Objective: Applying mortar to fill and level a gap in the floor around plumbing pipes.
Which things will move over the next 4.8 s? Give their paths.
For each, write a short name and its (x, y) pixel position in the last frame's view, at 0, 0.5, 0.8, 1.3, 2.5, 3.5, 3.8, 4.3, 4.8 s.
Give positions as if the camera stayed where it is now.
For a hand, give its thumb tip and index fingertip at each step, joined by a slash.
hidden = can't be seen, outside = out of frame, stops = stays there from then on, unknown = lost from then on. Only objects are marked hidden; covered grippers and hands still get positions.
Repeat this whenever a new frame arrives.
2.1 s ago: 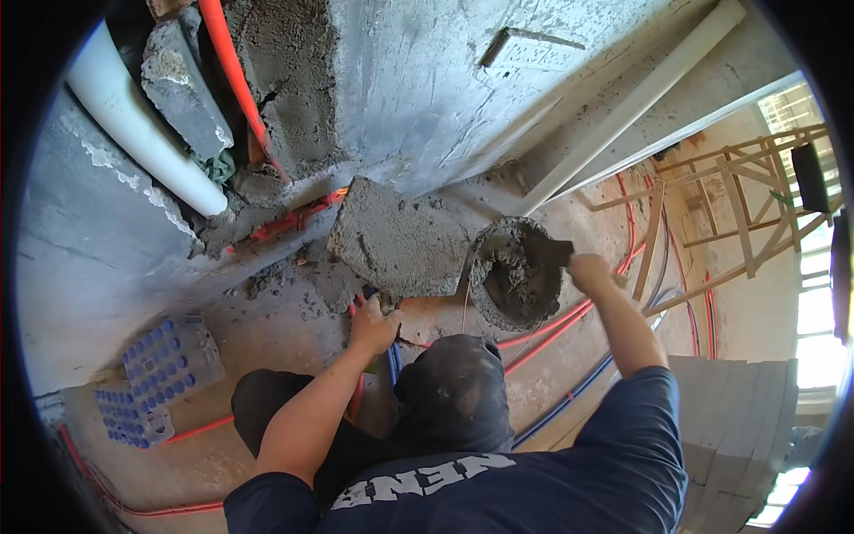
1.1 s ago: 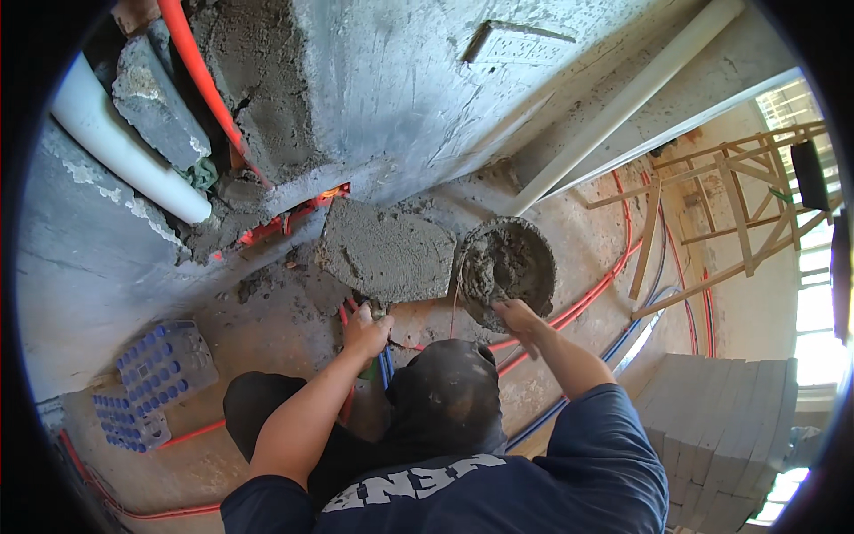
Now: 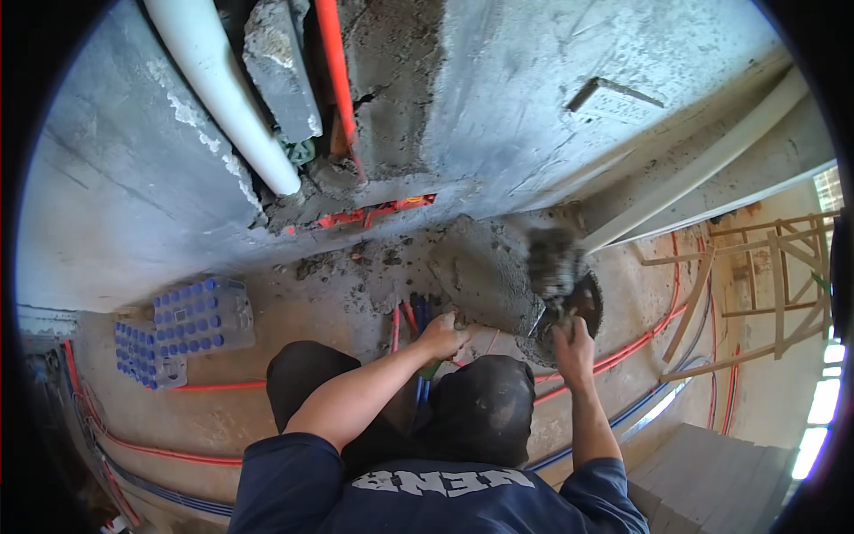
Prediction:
rectangular steel trowel with wooden handle: (552, 271) (535, 241) (486, 226) (481, 264) outside (486, 74) (465, 4) outside (477, 2)
mortar board with green handle: (483, 278) (450, 246) (431, 241) (436, 235) (381, 233) (406, 228) (404, 220) stops
left hand: (465, 334)/(464, 330) (446, 315)/(441, 313) (439, 310)/(435, 309) (429, 319)/(421, 316) (407, 311)/(406, 323) (428, 296)/(425, 311) (423, 294)/(421, 309) (428, 292)/(426, 301) (431, 295)/(428, 299)
right hand: (559, 333)/(563, 327) (536, 303)/(547, 291) (503, 296)/(513, 288) (517, 302)/(527, 286) (397, 42)/(393, 63) (510, 158)/(529, 156) (477, 110)/(483, 114) (455, 77)/(457, 59) (454, 132)/(457, 99)

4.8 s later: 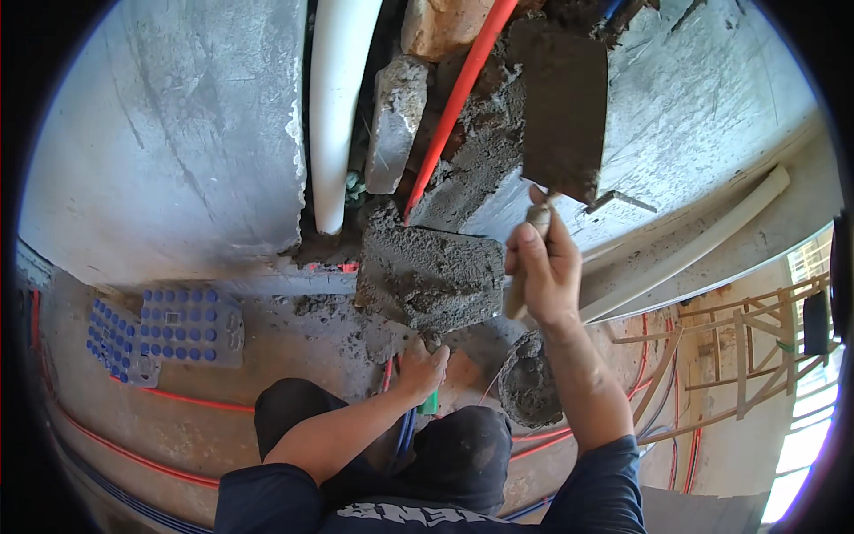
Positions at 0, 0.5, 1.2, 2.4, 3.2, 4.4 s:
rectangular steel trowel with wooden handle: (560, 128) (509, 123) (616, 111) (470, 231) (437, 219) (463, 233)
mortar board with green handle: (431, 279) (416, 276) (431, 276) (417, 281) (423, 300) (414, 295)
right hand: (522, 227)/(523, 198) (469, 209)/(465, 184) (543, 185)/(549, 159) (468, 302)/(467, 279) (467, 275)/(473, 270) (475, 307)/(482, 294)

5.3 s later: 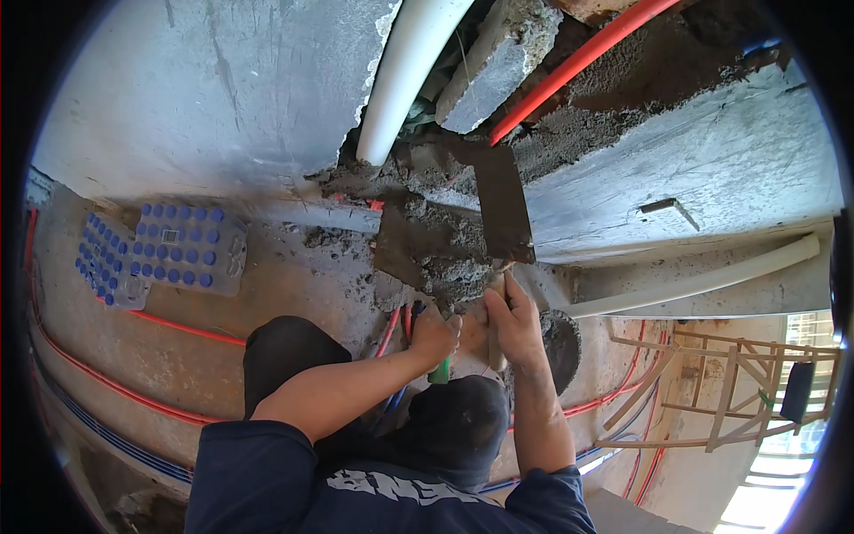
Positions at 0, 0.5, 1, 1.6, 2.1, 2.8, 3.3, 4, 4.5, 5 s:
rectangular steel trowel with wooden handle: (504, 214) (528, 186) (570, 183) (585, 344) (557, 359) (541, 360) (519, 350) (557, 365) (544, 293) (586, 251)
mortar board with green handle: (438, 252) (446, 248) (448, 249) (484, 279) (496, 294) (482, 288) (479, 290) (491, 299) (501, 288) (504, 288)
left hand: (453, 321)/(450, 326) (455, 319)/(449, 322) (456, 320)/(452, 324) (461, 344)/(448, 335) (455, 348)/(442, 337) (448, 349)/(439, 341) (443, 342)/(438, 338) (457, 350)/(449, 341) (474, 348)/(470, 347) (457, 346)/(453, 343)
right hand: (491, 296)/(491, 284) (541, 271)/(536, 257) (594, 255)/(592, 242) (571, 385)/(570, 389) (559, 375)/(558, 379) (548, 388)/(552, 391) (512, 381)/(511, 389) (551, 391)/(545, 393) (548, 350)/(557, 344) (586, 313)/(593, 310)

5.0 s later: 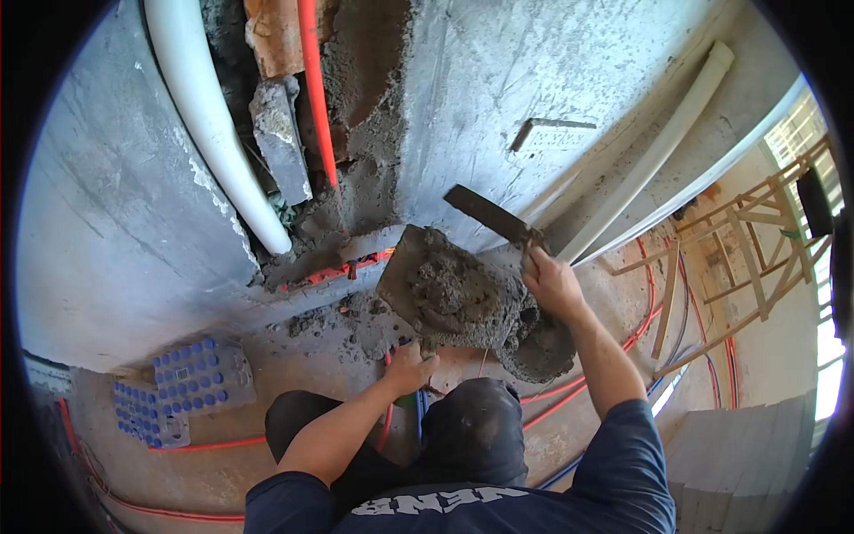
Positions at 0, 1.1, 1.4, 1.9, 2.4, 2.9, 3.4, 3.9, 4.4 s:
rectangular steel trowel with wooden handle: (494, 218) (466, 292) (468, 289) (438, 154) outside (410, 180) (469, 298) (464, 317) (421, 211)
mortar board with green handle: (447, 291) (416, 281) (412, 262) (405, 282) (374, 277) (379, 277) (414, 283) (423, 260) (373, 273)
left hand: (432, 360)/(429, 359) (424, 355)/(420, 360) (412, 345)/(401, 343) (409, 358)/(403, 360) (401, 344)/(401, 351) (409, 340)/(410, 351) (431, 345)/(425, 356) (409, 350)/(403, 342) (361, 340)/(343, 335)
right hand: (527, 271)/(533, 265) (515, 328)/(526, 318) (504, 298)/(513, 285) (445, 192)/(468, 181) (368, 43)/(365, 70) (442, 251)/(453, 256) (506, 340)/(518, 334) (503, 302)/(503, 288) (445, 206)/(455, 182)

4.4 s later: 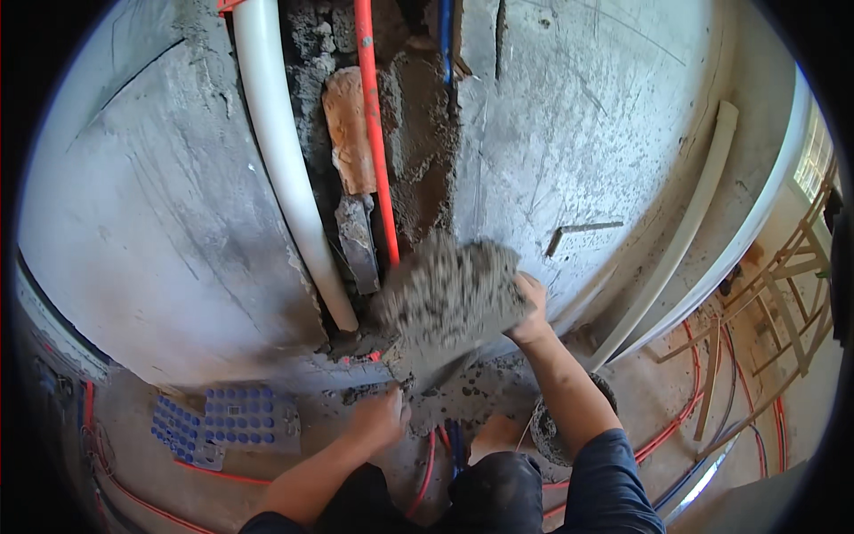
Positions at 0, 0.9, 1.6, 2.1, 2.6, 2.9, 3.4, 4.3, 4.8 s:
rectangular steel trowel with wooden handle: (464, 307) (523, 79) (480, 130) (493, 24) (581, 3) (544, 15) (514, 108) (618, 56) (594, 411)
mortar board with green handle: (424, 355) (441, 350) (443, 352) (447, 352) (445, 352) (437, 351) (436, 350) (445, 356) (470, 360)
left hand: (408, 409)/(392, 403) (458, 406)/(455, 417) (463, 408)/(460, 421) (465, 413)/(462, 426) (465, 410)/(462, 425) (464, 406)/(461, 421) (462, 402)/(462, 417) (464, 413)/(462, 428) (464, 420)/(457, 424)
right hand: (483, 303)/(492, 285) (518, 166)/(512, 183) (547, 159)/(575, 161) (550, 29)/(598, 59) (635, 62)/(661, 98) (577, 65)/(600, 96) (583, 151)/(606, 153) (678, 99)/(692, 146) (614, 421)/(625, 424)

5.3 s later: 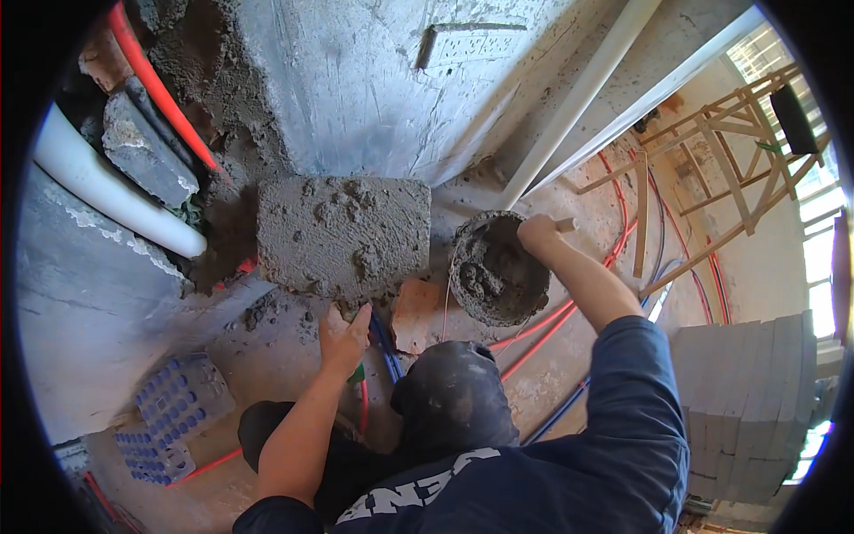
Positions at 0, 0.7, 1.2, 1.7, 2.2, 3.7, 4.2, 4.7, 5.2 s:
rectangular steel trowel with wooden handle: (504, 240) (517, 275) (476, 259) (503, 255) (439, 226) (344, 280) (271, 288) (270, 332) (252, 347)
mortar board with green handle: (344, 238) (353, 233) (368, 246) (401, 256) (406, 246) (285, 305) (269, 346) (216, 357) (186, 337)
left hand: (365, 310)/(361, 314) (371, 306)/(365, 313) (378, 314)/(370, 319) (395, 316)/(382, 317) (413, 312)/(404, 308) (318, 355)/(314, 365) (281, 393)/(281, 401) (268, 414)/(257, 407) (223, 419)/(206, 411)
right hand: (522, 259)/(530, 260) (545, 295)/(546, 297) (482, 281)/(483, 295) (512, 290)/(510, 300) (479, 278)/(487, 266) (399, 298)/(397, 280) (334, 318)/(336, 300) (295, 361)/(298, 383) (262, 387)/(265, 405)

